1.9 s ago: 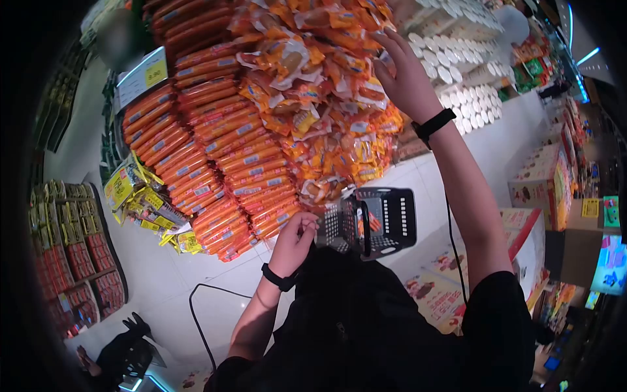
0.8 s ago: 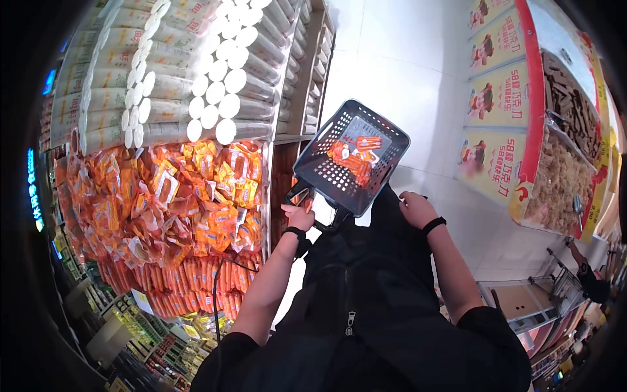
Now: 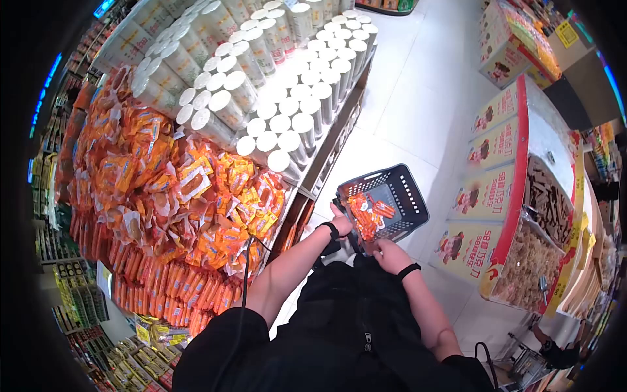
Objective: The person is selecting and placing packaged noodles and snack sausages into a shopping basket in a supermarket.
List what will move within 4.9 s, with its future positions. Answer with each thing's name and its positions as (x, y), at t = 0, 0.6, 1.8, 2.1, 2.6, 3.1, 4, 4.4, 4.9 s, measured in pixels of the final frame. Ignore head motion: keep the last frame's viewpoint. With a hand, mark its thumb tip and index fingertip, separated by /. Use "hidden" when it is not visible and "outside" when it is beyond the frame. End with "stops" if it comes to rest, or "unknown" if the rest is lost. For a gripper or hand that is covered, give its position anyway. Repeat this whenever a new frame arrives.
black plastic shopping basket: (384, 204) (366, 212) (417, 179) (417, 156) (411, 113) (422, 76) (417, 29) (399, 20) (381, 7)
left hand: (349, 224)/(335, 213) (295, 277)/(299, 275) (326, 261)/(324, 256) (321, 270)/(317, 268) (352, 199)/(349, 199) (358, 163)/(354, 168) (413, 97)/(412, 104) (398, 61)/(395, 65) (398, 47)/(397, 53)
right hand: (376, 253)/(378, 246) (355, 241)/(364, 239) (411, 215)/(411, 211) (424, 193)/(424, 191) (429, 152)/(425, 151) (433, 105)/(431, 105) (440, 43)/(437, 44) (430, 31)/(430, 33) (410, 13)/(408, 14)

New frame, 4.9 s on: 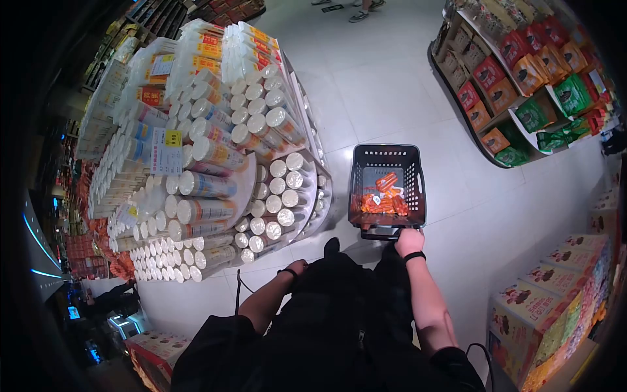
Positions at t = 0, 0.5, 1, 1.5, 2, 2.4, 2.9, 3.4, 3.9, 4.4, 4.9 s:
black plastic shopping basket: (387, 188) (380, 144) (354, 106) (340, 82) (338, 78) stops
left hand: (309, 268)/(307, 267) (336, 260)/(335, 263) (336, 205)/(334, 205) (276, 128)/(279, 134) (274, 123)/(282, 133) (264, 125)/(268, 138) (259, 133)/(262, 151) (256, 133)/(256, 150) (256, 130)/(257, 145) (257, 133)/(261, 146) (255, 119)/(252, 123)
right hand: (403, 240)/(403, 237) (404, 178)/(404, 177) (388, 123)/(386, 123) (372, 89)/(370, 91) (368, 85)/(361, 82) (297, 84)/(284, 85) (277, 118)/(265, 120) (264, 116)/(255, 119) (265, 119)/(252, 123) (274, 98)/(261, 99) (278, 99)/(264, 102)

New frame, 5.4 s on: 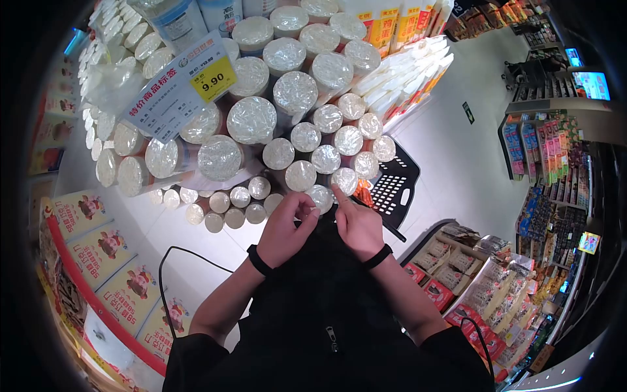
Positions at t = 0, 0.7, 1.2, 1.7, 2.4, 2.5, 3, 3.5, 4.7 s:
black plastic shopping basket: (388, 188) (388, 188) (388, 188) (388, 188) (388, 188) (388, 188) (388, 188) (388, 188) (402, 183)
left hand: (316, 215)/(311, 207) (325, 219)/(321, 212) (330, 220)/(327, 212) (335, 221)/(332, 212) (335, 224)/(333, 214) (337, 225)/(334, 215) (328, 227)/(325, 216) (342, 229)/(341, 219) (426, 239)/(424, 235)
right hand: (342, 212)/(337, 188) (362, 192)/(360, 168) (363, 187)/(359, 165) (376, 193)/(378, 170) (382, 171)/(381, 148) (383, 172)/(381, 149) (378, 169)/(377, 148) (384, 175)/(384, 153) (403, 237)/(404, 234)

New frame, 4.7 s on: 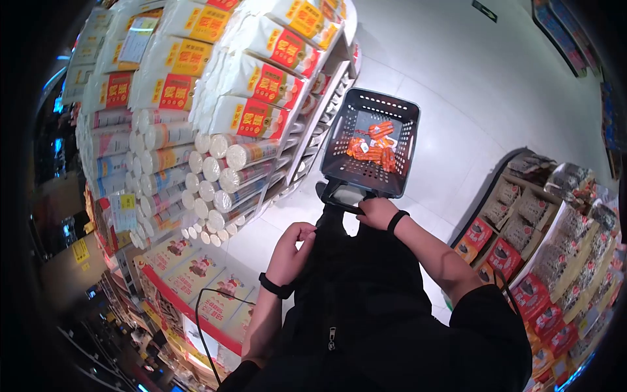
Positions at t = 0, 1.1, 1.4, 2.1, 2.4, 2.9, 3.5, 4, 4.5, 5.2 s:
black plastic shopping basket: (372, 143) (358, 148) (355, 147) (374, 144) stops
cylindrical pack of dried noodles: (252, 153) (252, 153) (252, 153) (252, 153) (252, 153) (249, 149) (247, 152) (332, 133) (372, 121) (358, 117)
left hand: (315, 236)/(315, 230) (243, 256)/(242, 253) (214, 243)/(223, 244) (219, 241)/(226, 239) (223, 248)/(232, 246) (267, 264)/(270, 264) (263, 264)/(265, 261) (284, 261)/(285, 257) (285, 265)/(286, 263) (285, 285)/(285, 286)
right hand: (360, 217)/(367, 212) (279, 241)/(279, 234) (264, 243)/(266, 236) (230, 264)/(231, 255) (199, 260)/(201, 254) (237, 177)/(223, 147) (232, 178)/(228, 150) (325, 145)/(332, 113) (374, 126)/(375, 112) (362, 109)/(360, 102)

